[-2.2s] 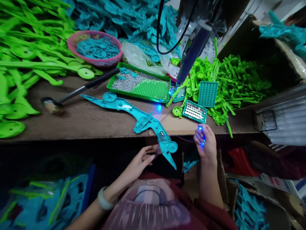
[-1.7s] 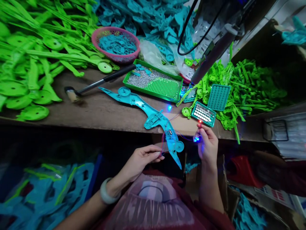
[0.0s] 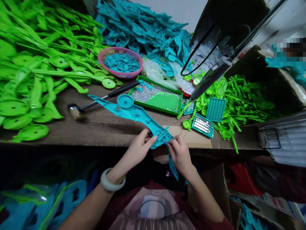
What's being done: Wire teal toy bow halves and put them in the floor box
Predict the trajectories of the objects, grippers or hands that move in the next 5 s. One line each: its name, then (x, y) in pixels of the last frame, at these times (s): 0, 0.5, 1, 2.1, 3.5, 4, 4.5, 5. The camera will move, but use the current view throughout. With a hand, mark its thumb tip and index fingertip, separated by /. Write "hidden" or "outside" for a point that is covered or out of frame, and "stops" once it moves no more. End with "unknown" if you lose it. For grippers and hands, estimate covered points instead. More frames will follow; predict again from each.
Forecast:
teal toy bow half: (159, 134) (162, 145) (162, 151) (162, 147) (161, 149) (161, 152) (162, 149) (169, 154)
left hand: (159, 136)/(157, 135) (164, 151)/(161, 147) (168, 159)/(165, 149) (167, 162)/(167, 151) (169, 164)/(165, 153) (173, 163)/(169, 153) (171, 165)/(172, 156) (174, 164)/(173, 163)
right hand: (169, 143)/(167, 146) (173, 158)/(167, 157) (176, 161)/(172, 164) (167, 156)/(166, 154) (168, 151)/(168, 152) (167, 155)/(167, 157) (168, 154)/(167, 155) (183, 147)/(179, 146)

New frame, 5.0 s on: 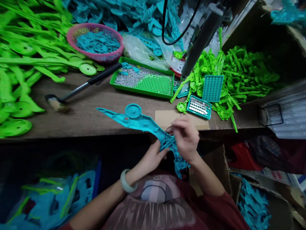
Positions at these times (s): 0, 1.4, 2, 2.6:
teal toy bow half: (164, 139) (109, 133) (151, 139) (163, 137)
left hand: (169, 148)/(169, 146) (119, 138)/(107, 151) (159, 149)/(155, 149) (169, 147)/(163, 149)
right hand: (173, 128)/(168, 127) (173, 158)/(176, 154) (159, 118)/(161, 106) (261, 87)/(286, 61)

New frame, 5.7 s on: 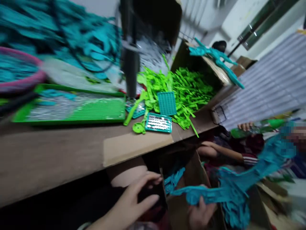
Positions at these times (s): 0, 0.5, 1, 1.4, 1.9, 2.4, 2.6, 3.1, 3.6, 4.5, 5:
teal toy bow half: hidden hidden hidden (68, 142) (58, 144) (52, 135) (56, 133) (64, 135) (55, 146) outside (38, 159)

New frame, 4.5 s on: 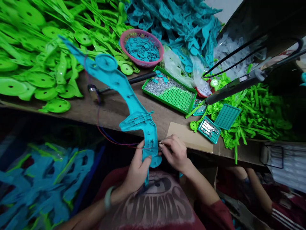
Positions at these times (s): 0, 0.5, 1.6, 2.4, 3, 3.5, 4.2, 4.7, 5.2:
teal toy bow half: (139, 119) (152, 120) (159, 120) (164, 116) (172, 120) (168, 128) (159, 150) (157, 172) (155, 175)
left hand: (152, 154)/(149, 140) (157, 150)/(156, 149) (164, 145)/(161, 138) (177, 138)/(171, 136) (176, 140)/(173, 137) (173, 150)/(173, 142) (134, 192)/(143, 186) (133, 204)/(132, 200) (135, 202)/(131, 198)
right hand: (162, 146)/(160, 146) (160, 151)/(159, 153) (168, 153)/(164, 148) (214, 135)/(212, 136) (183, 150)/(183, 150) (175, 153)/(180, 151) (158, 126)/(157, 125) (182, 120)/(171, 113) (179, 171)/(181, 162)

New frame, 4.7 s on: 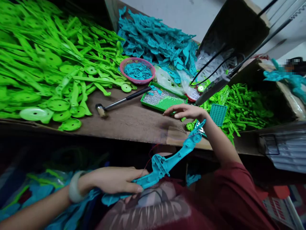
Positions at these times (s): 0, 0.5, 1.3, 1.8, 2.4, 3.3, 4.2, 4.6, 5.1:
teal toy bow half: (162, 166) (161, 170) (146, 131) (146, 137) (148, 131) (155, 132) (156, 134) (158, 144) (160, 152)
left hand: (145, 192)/(143, 193) (146, 194)/(142, 194) (161, 150)/(160, 149) (163, 153)/(161, 146) (161, 152)/(161, 142) (161, 147)/(162, 143) (154, 134)/(154, 132) (157, 144)/(154, 144) (161, 158)/(161, 155)
right hand: (176, 119)/(167, 116) (181, 164)/(182, 156) (249, 145)/(252, 133) (236, 170)/(232, 154) (124, 123)/(125, 125) (166, 150)/(166, 152) (165, 141)/(163, 143) (169, 154)/(168, 158) (171, 162)/(169, 163)

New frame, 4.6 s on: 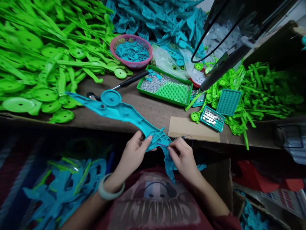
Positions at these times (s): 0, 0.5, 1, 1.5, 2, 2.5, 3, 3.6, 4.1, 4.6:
teal toy bow half: (157, 137) (160, 146) (161, 146) (160, 146) (159, 145) (160, 141) (158, 142) (171, 138) (177, 137) (182, 141)
left hand: (155, 136)/(152, 137) (161, 152)/(161, 149) (162, 156)/(161, 149) (160, 156)/(160, 146) (161, 155)/(160, 144) (160, 150)/(159, 149) (161, 156)/(156, 157) (172, 147)/(170, 140) (177, 148)/(177, 141) (183, 147)/(181, 137)
right hand: (170, 148)/(169, 152) (172, 156)/(170, 157) (172, 155)/(170, 156) (172, 154)/(170, 157) (173, 151)/(171, 152) (165, 148)/(165, 147) (159, 151)/(158, 151) (180, 126)/(180, 124) (180, 134)/(174, 134) (192, 133)/(188, 132)

